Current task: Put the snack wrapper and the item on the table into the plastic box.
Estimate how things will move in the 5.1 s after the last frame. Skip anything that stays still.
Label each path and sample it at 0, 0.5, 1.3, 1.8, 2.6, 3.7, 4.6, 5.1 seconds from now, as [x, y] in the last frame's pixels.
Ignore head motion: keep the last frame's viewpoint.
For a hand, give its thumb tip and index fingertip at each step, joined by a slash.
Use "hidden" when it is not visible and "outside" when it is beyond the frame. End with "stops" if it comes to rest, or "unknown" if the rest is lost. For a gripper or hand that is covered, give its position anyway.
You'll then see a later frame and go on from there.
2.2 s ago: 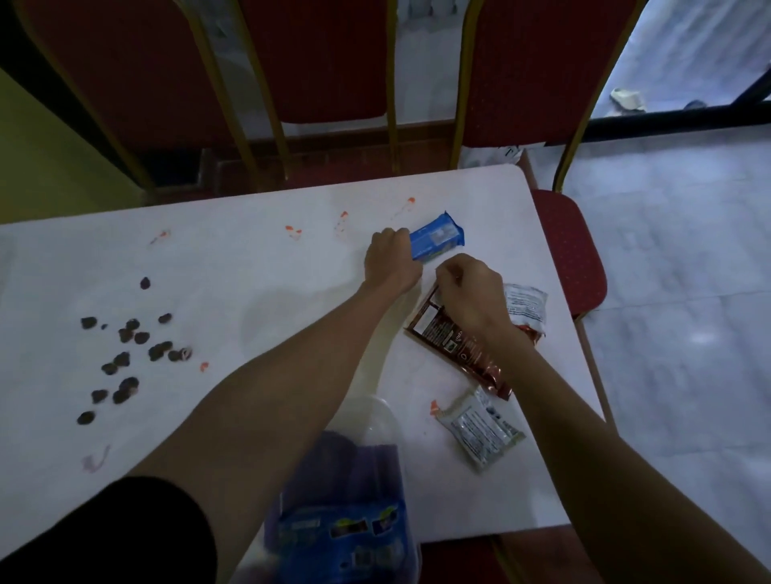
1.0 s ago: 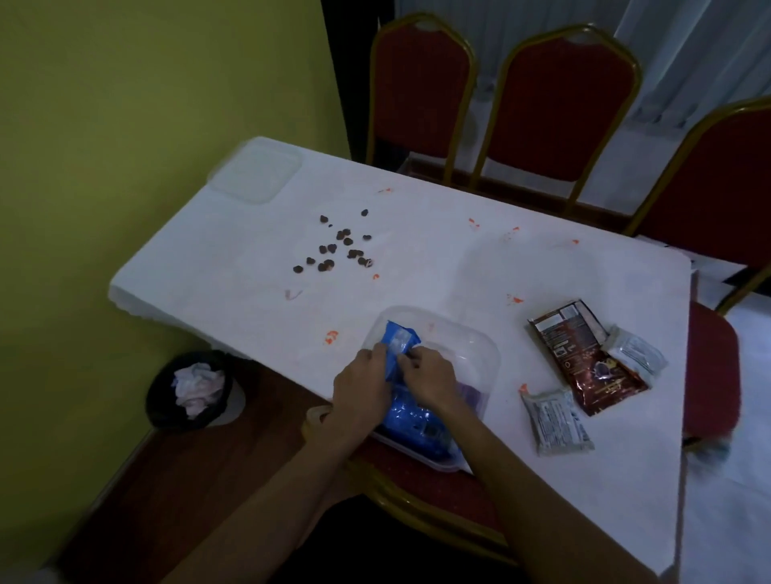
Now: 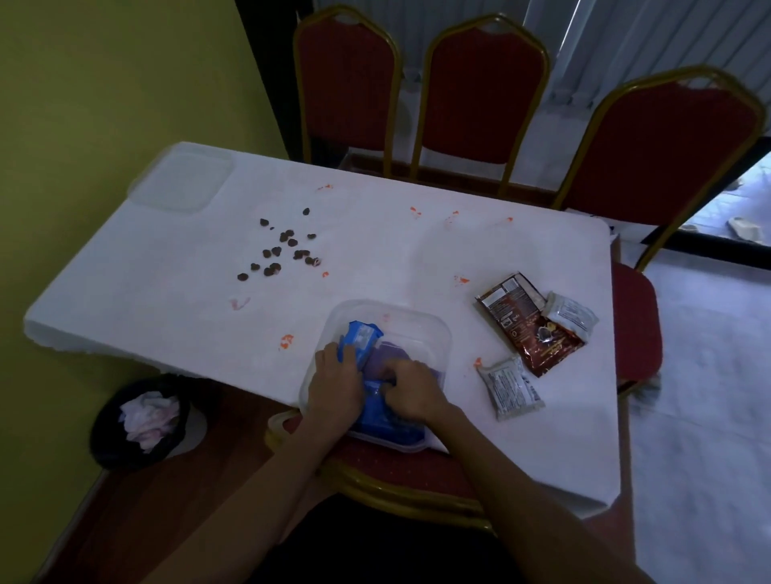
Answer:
blue snack packet: [357, 347] [350, 361] stops
small white snack packet: [510, 387] [495, 399] [492, 350] [415, 347] [431, 379] [424, 353] [424, 353] hidden
small white snack packet: [570, 315] [570, 315] [570, 315] [570, 315] [570, 315] [578, 313] [390, 340] [404, 352]
left hand: [357, 374]/[348, 347] [452, 347]/[457, 329] [467, 346]/[466, 323] [410, 342]/[408, 324] [427, 336]/[435, 325] [510, 309]/[521, 304] [386, 321]/[370, 311] [397, 370]/[395, 344]
right hand: [389, 383]/[380, 380] [484, 354]/[481, 340] [490, 355]/[493, 362] [439, 344]/[437, 347] [462, 342]/[460, 342] [563, 322]/[596, 316] [411, 322]/[419, 330] [427, 341]/[427, 342]

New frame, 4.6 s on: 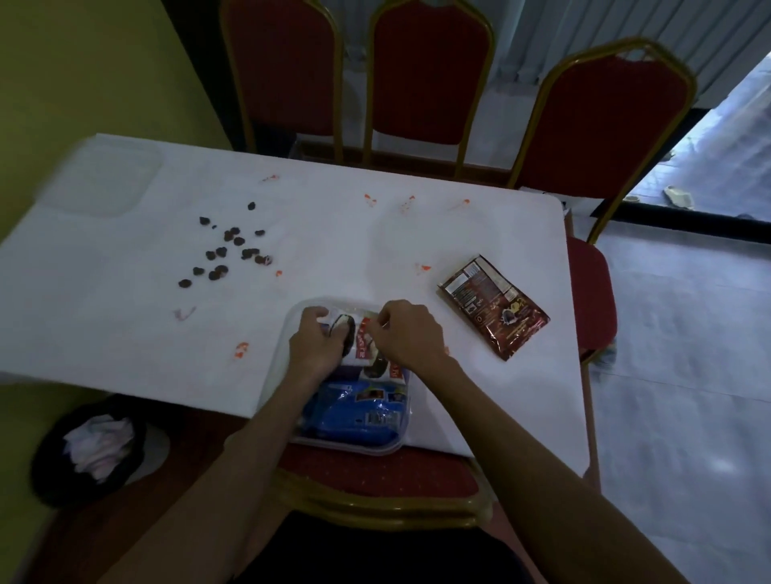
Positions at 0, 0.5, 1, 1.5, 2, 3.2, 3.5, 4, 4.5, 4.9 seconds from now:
small white snack packet: [351, 338] [368, 349] [365, 351] [351, 354] [351, 354] [351, 354] [351, 354] hidden hidden hidden
brown cereal bag: [494, 306] [494, 306] [494, 306] [494, 306] [488, 301] [472, 286] [485, 268] [408, 301] [346, 364] [343, 356]
left hand: [344, 319]/[327, 310] [362, 368]/[358, 342] [364, 366]/[373, 352] [429, 307]/[436, 286] [452, 309]/[463, 298] [434, 329]/[444, 320] [434, 305]/[435, 294] [405, 303]/[407, 299] [353, 374]/[353, 355] [355, 391]/[364, 396]
right hand: [371, 318]/[381, 325] [390, 335]/[391, 336] [380, 344]/[382, 350] [482, 294]/[475, 308] [506, 324]/[528, 339] [504, 310]/[513, 321] [513, 260]/[514, 268] [387, 357]/[391, 349] [347, 350]/[363, 317] [346, 341]/[337, 307]

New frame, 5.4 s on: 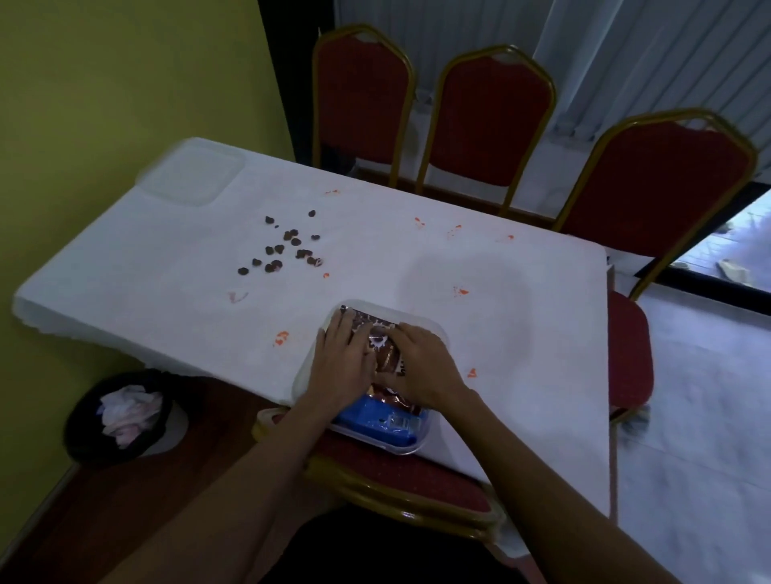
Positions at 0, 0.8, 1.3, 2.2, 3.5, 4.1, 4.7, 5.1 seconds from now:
clear plastic lid: [192, 172] [192, 172] [192, 172] [192, 172] [186, 186] [216, 185] [322, 270] [380, 341]
left hand: [369, 354]/[366, 326] [373, 358]/[365, 338] [370, 362]/[368, 332] [224, 264]/[232, 242] [196, 203]/[193, 205] [142, 161]/[143, 171] [252, 244]/[264, 252] [322, 302]/[324, 310]
right hand: [371, 375]/[383, 332] [376, 400]/[394, 344] [371, 391]/[388, 353] [243, 258]/[246, 247] [199, 215]/[207, 217] [234, 184]/[246, 211] [355, 249]/[364, 274] [424, 332]/[430, 353]

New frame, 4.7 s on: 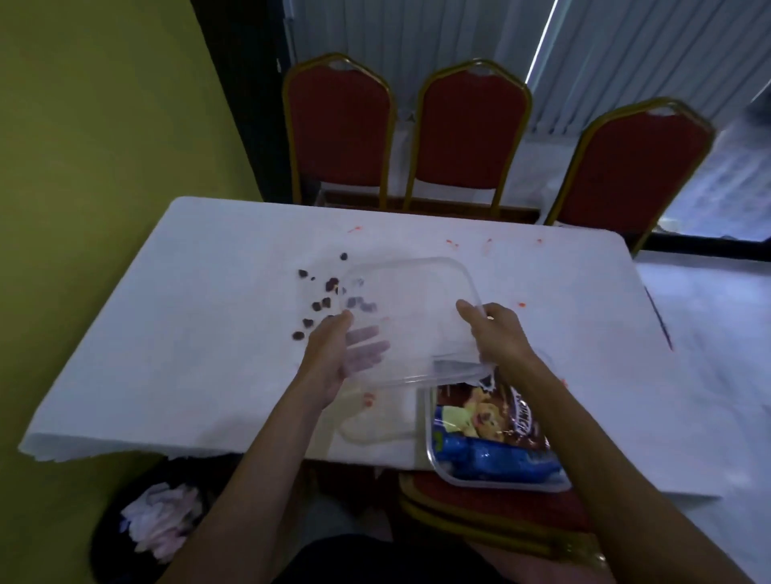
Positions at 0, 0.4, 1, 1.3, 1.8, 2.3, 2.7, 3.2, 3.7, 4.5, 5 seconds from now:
brown cereal bag: [494, 413] [494, 413] [494, 413] [494, 413] [494, 413] [478, 394] [449, 360] [598, 389] [654, 403] [657, 403] [661, 402]
clear plastic box: [496, 424] [496, 424] [496, 424] [496, 424] [496, 424] [481, 406] [452, 373] [596, 407] [649, 420] stops
clear plastic lid: [410, 321] [494, 382] [498, 401] [494, 408] [491, 409] [480, 397] [451, 363] [599, 397] [652, 412] stops
left hand: [351, 315]/[357, 319] [450, 362]/[438, 366] [456, 393]/[448, 408] [455, 393]/[447, 411] [450, 398]/[452, 418] [439, 391]/[423, 400] [409, 359]/[392, 364] [571, 395]/[541, 387] [642, 408]/[604, 393] [656, 410]/[630, 403] [664, 411]/[635, 406]
right hand: [462, 297]/[468, 319] [552, 365]/[554, 382] [562, 376]/[583, 395] [555, 389]/[576, 399] [552, 388]/[568, 406] [538, 370]/[557, 388] [509, 336]/[524, 357] [685, 374]/[694, 401] [743, 402]/[743, 420] [755, 403]/[746, 416] [762, 402]/[747, 414]

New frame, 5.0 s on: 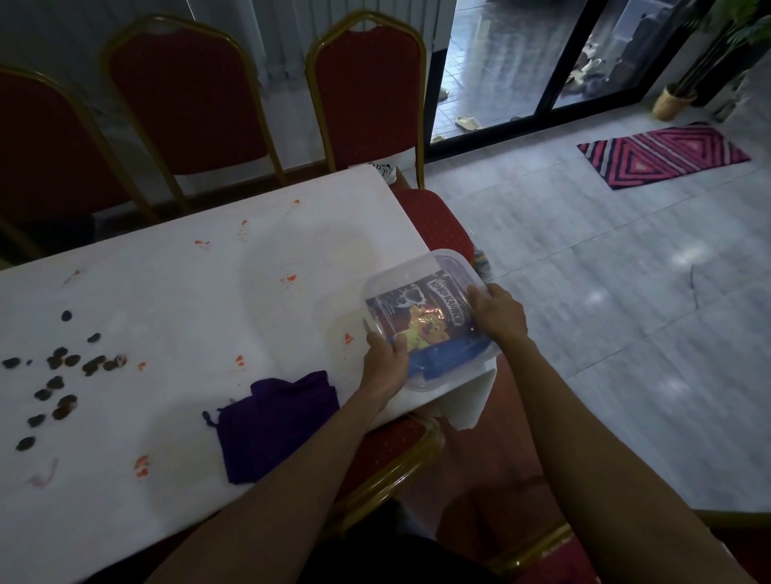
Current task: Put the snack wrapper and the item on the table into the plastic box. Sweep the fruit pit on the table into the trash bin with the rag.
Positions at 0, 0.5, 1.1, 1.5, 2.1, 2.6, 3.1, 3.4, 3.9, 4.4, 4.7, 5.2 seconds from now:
clear plastic box: [430, 326] [434, 324] [445, 316] [445, 316] [445, 316] [445, 316] [445, 316] [445, 316] [445, 316] [445, 316] [445, 316] hidden
clear plastic lid: [430, 318] [435, 316] [448, 304] [448, 304] [448, 304] [448, 304] [448, 304] [448, 304] [448, 304] [448, 304] [448, 304] hidden
purple rag: [275, 424] [275, 424] [275, 424] [270, 430] [231, 445] [156, 345] [22, 402] [17, 422] outside outside [57, 309] outside
brown fruit pits: [63, 374] [63, 374] [63, 374] [63, 374] [63, 374] [63, 374] [36, 405] outside stops
left hand: [398, 333]/[387, 336] [399, 337]/[385, 337] [317, 373]/[315, 363] [240, 443]/[238, 436] [215, 467]/[217, 441] outside outside outside outside outside outside outside
right hand: [472, 283]/[475, 295] [476, 286]/[476, 300] [346, 355]/[340, 355] [285, 416]/[301, 370] [253, 450]/[256, 421] [161, 348]/[189, 317] [42, 404]/[46, 365] [43, 419]/[53, 389] outside/[10, 403] outside/[2, 398] [73, 312]/[84, 286] outside

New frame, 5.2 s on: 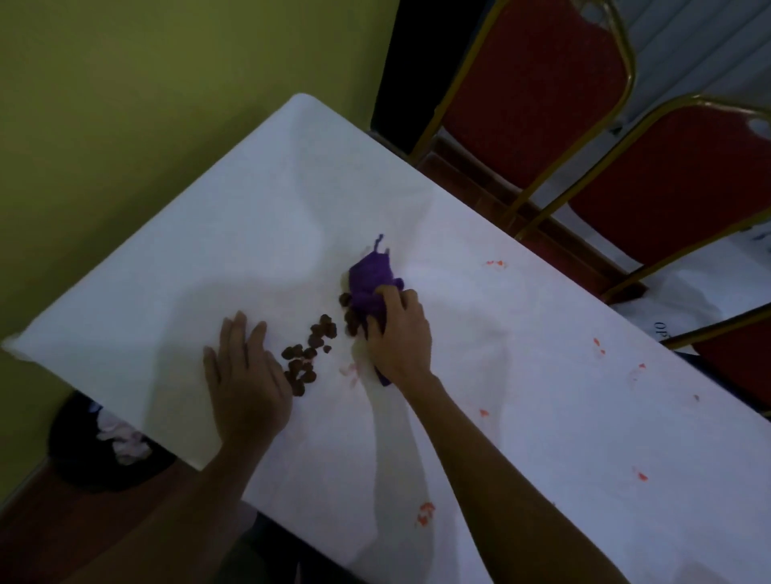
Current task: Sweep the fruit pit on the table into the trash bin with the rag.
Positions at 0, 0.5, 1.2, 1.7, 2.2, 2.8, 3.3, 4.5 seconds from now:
purple rag: [375, 301] [430, 236] [388, 339] [223, 309] [255, 264] [323, 181] [188, 177] [218, 364]
brown fruit pits: [313, 349] [313, 347] [313, 347] [211, 344] [202, 354] stops
left hand: [262, 356]/[252, 328] [263, 356]/[252, 327] [255, 357]/[250, 328] [129, 321]/[117, 292] [127, 319]/[122, 292] [129, 318]/[122, 292] [133, 318]/[124, 290] [105, 402]/[94, 357]
right hand: [370, 318]/[377, 297] [422, 250]/[437, 230] [389, 344]/[407, 326] [231, 326]/[244, 303] [268, 283]/[278, 262] [344, 197]/[348, 176] [215, 197]/[199, 181] [237, 362]/[258, 343]

